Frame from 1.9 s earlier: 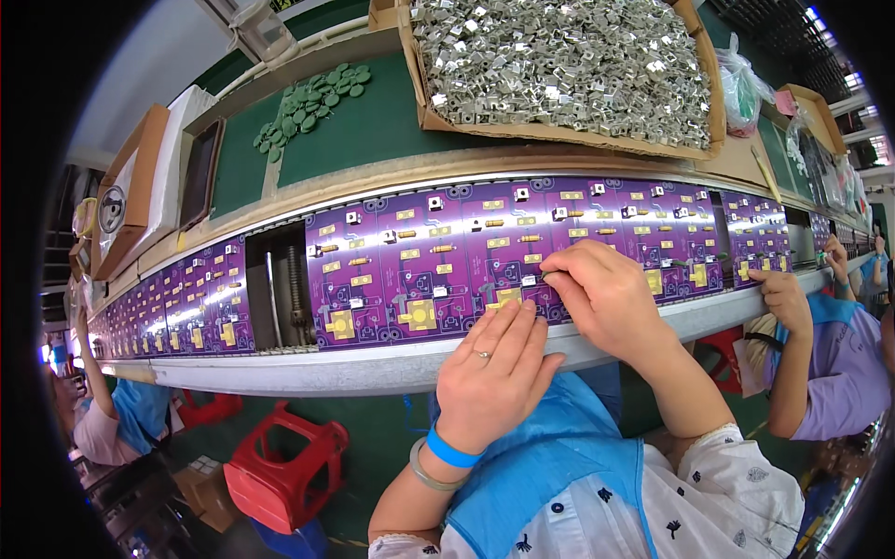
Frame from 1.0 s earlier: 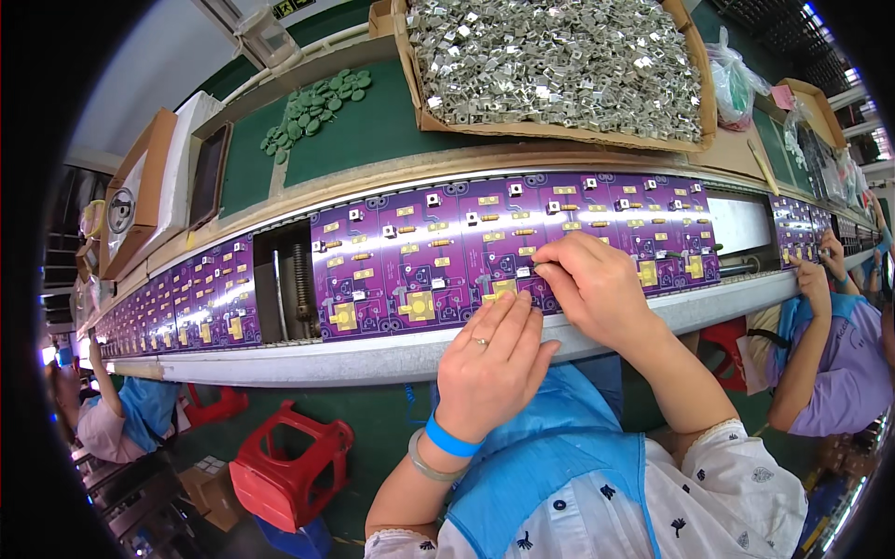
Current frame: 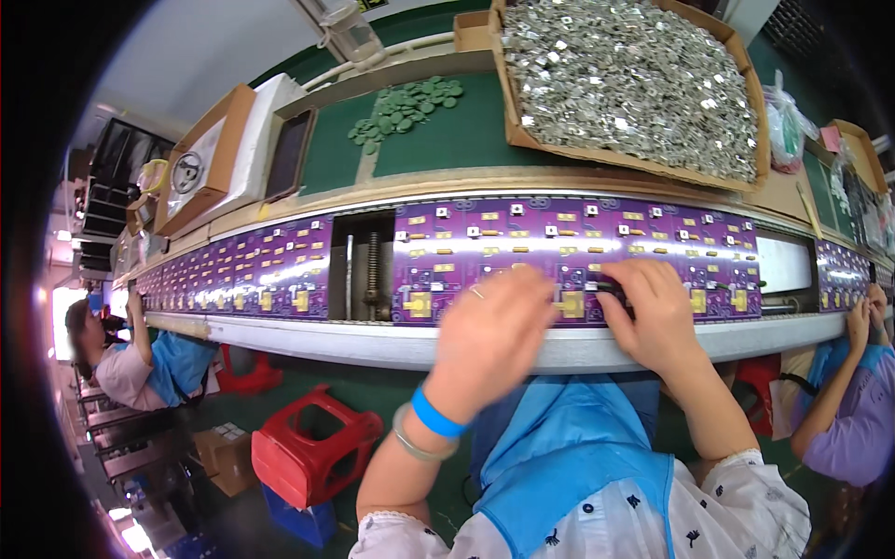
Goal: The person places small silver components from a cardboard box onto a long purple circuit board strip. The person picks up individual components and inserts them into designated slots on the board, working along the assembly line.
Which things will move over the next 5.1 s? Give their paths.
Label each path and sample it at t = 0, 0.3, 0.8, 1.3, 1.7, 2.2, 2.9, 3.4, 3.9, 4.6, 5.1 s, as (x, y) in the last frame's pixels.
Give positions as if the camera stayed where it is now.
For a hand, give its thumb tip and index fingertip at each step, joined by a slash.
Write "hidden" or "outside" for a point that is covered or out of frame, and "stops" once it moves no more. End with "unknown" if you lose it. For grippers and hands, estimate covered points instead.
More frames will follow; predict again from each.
green disc component: (604, 285) (563, 247) hidden hidden hidden hidden hidden hidden hidden hidden hidden
green disc component: hidden hidden hidden hidden (474, 234) (533, 280) (530, 280) (530, 282) (527, 278) (514, 291) (514, 291)
green disc component: hidden hidden (383, 123) (396, 170) (482, 315) hidden hidden hidden hidden (500, 357) (456, 277)
left hand: (548, 311)/(547, 287) (400, 140)/(392, 133) (377, 120)/(377, 123) (396, 185)/(393, 161) (475, 331)/(470, 318) (517, 347)/(514, 340) stops
right hand: (608, 293)/(610, 274) (562, 261)/(562, 240) (439, 112)/(438, 100) (443, 124)/(443, 109) (492, 236)/(481, 225) (544, 285)/(537, 274) (540, 286)/(536, 274) (543, 285)/(540, 275) (535, 284)/(534, 275) (500, 381)/(494, 348) (471, 283)/(460, 270)

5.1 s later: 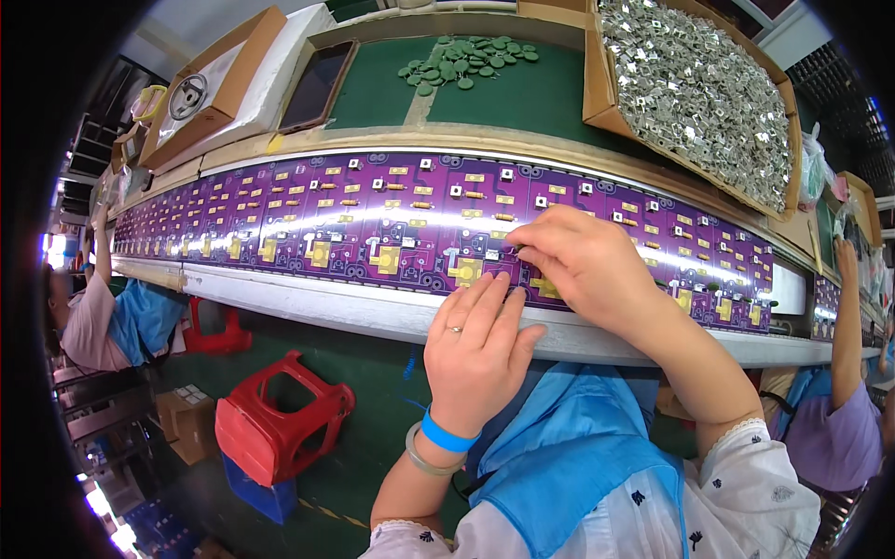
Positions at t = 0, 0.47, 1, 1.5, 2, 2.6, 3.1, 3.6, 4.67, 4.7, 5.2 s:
purple circuit board panel: (657, 247) (657, 247) (657, 247) (657, 247) (657, 247) (657, 247) (657, 247) (665, 260) (740, 280) (744, 279) (762, 288)
green disc component: (515, 247) (526, 254) (521, 254) (526, 254) (532, 250) (535, 248) (532, 248) (503, 250) stops
left hand: (531, 321)/(518, 293) (542, 325)/(518, 294) (545, 327)/(521, 295) (542, 323)/(521, 295) (540, 322)/(523, 294) (535, 321)/(523, 294) (536, 319)/(523, 291) (506, 318)/(485, 283) (563, 338)/(569, 300) (565, 339)/(573, 301) (585, 350)/(603, 310)
right hand: (529, 256)/(519, 240) (524, 259)/(514, 247) (515, 259)/(510, 249) (518, 258)/(512, 247) (519, 258)/(520, 248) (518, 256)/(518, 246) (519, 259)/(517, 248) (569, 340)/(569, 330) (565, 408)/(573, 399) (564, 408)/(573, 399) (588, 412)/(593, 406)

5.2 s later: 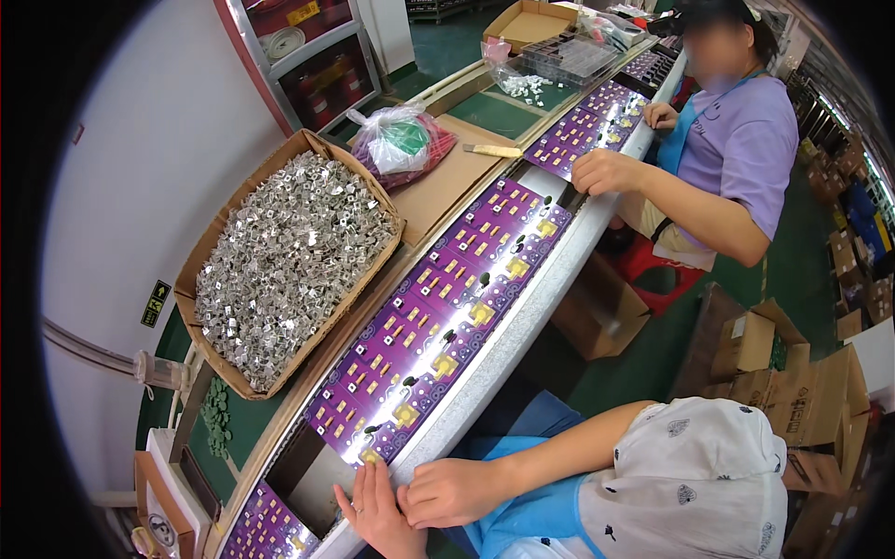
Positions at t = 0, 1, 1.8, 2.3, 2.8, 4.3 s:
purple circuit board panel: (450, 302) (485, 256) (510, 225) (501, 228) (499, 239) (499, 239)
purple circuit board panel: outside outside outside outside outside (259, 549)
left hand: (400, 490)/(380, 466) (440, 459)/(421, 420) (490, 388)/(477, 346) (491, 398)/(467, 358) outside outside
right hand: (421, 527)/(419, 523) (444, 509)/(439, 500) (500, 455)/(489, 445) (493, 434)/(492, 430) (428, 474)/(420, 479) (377, 539)/(333, 517)

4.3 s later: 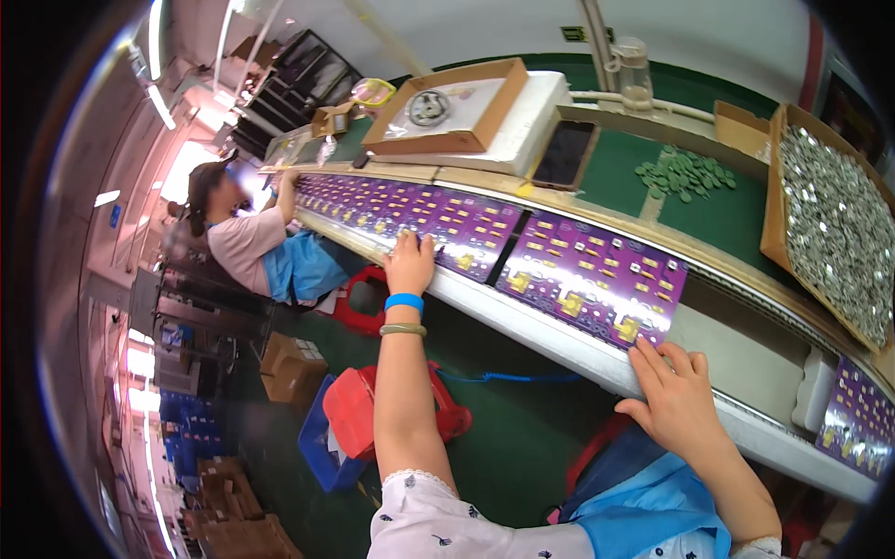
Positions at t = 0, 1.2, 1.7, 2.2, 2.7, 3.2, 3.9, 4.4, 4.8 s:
purple circuit board panel: (593, 279) (591, 282) (619, 296) (639, 303) (675, 326) (701, 339) (756, 365) stops
purple circuit board panel: (468, 232) (464, 242) (484, 246) (496, 248) (528, 253) (546, 264) (602, 284) stops
purple circuit board panel: (396, 211) (374, 208) (389, 211) (416, 215) (449, 219) (471, 230) (478, 235) stops
left hand: (429, 239)/(411, 235) (369, 218)/(358, 223) (379, 227)/(375, 225) (392, 246)/(393, 234) (420, 248)/(415, 243) (448, 267)/(437, 256) (596, 345)/(597, 318) (675, 199)/(666, 186) (703, 170)/(699, 162)
right hand: (621, 410)/(640, 353) (622, 425)/(624, 359) (614, 426)/(631, 374) (611, 415)/(619, 383) (621, 447)/(631, 421) (659, 470)/(676, 447) (706, 471)/(709, 465) (700, 190)/(698, 187) (725, 156)/(723, 155)

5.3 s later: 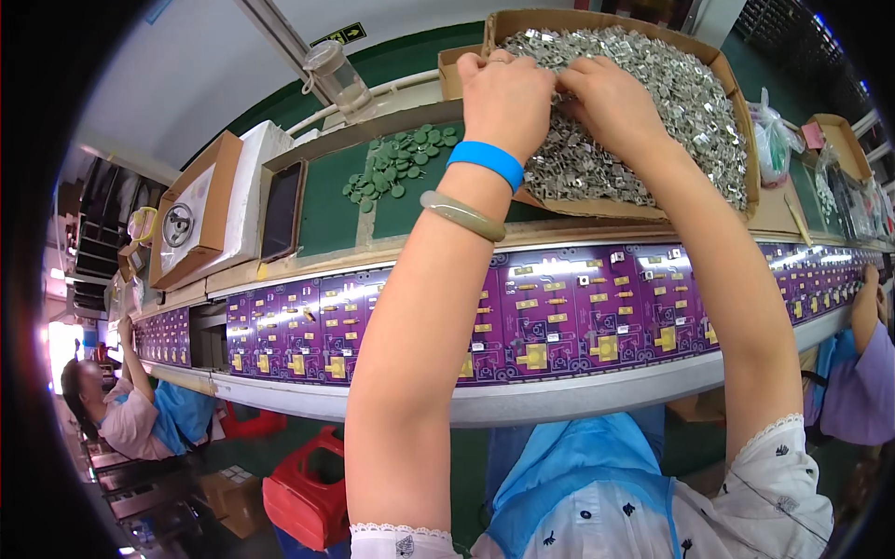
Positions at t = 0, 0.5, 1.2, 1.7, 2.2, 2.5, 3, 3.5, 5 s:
small silver metal terminal: hidden (592, 97) (550, 264) (541, 256) (542, 259) (559, 261) (559, 261) (559, 261) hidden
small silver metal terminal: hidden hidden (507, 274) (523, 276) (518, 233) hidden hidden hidden hidden
small silver metal terminal: hidden hidden hidden hidden hidden hidden hidden (568, 124) (442, 293)
small silver metal terminal: hidden hidden hidden hidden hidden hidden hidden (599, 94) (475, 269)
left hand: (532, 91)/(540, 92) (552, 64)/(555, 54) (495, 286)/(504, 259) (507, 294)/(524, 264) (514, 242)/(515, 225) (601, 172)/(598, 159) (616, 152)/(601, 148) (557, 123)/(555, 114) (436, 299)/(440, 287)
right hand: (564, 103)/(566, 89) (596, 105)/(588, 86) (555, 272)/(549, 258) (552, 262)/(539, 245) (551, 269)/(552, 262) (652, 159)/(654, 149) (636, 121)/(640, 108) (598, 106)/(599, 87) (484, 271)/(488, 266)

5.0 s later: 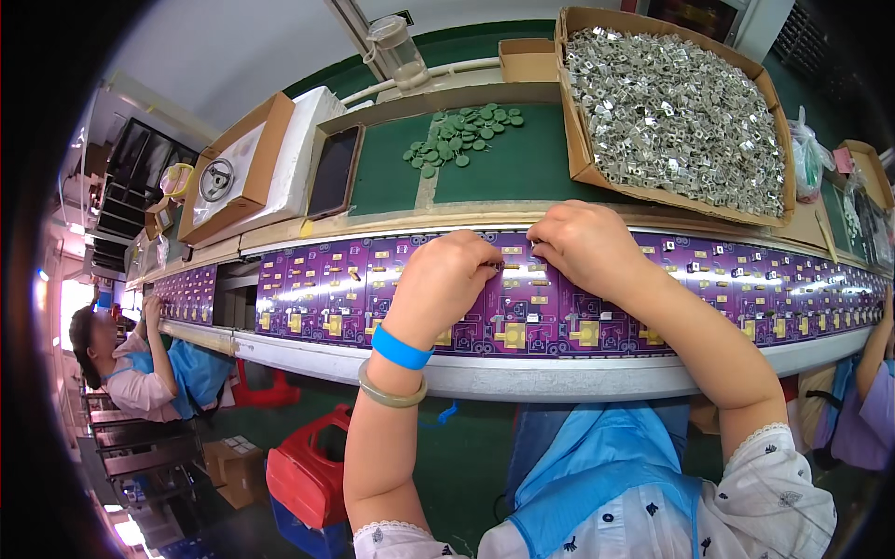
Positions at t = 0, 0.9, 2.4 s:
small silver metal terminal: (498, 264) (546, 241) hidden
small silver metal terminal: (533, 243) (615, 241) hidden
small silver metal terminal: hidden (597, 156) (552, 152)
left hand: (490, 271)/(496, 259) (582, 156)/(580, 147) (555, 161)/(557, 144)
right hand: (540, 248)/(544, 243) (655, 105)/(654, 103) (638, 143)/(634, 131)

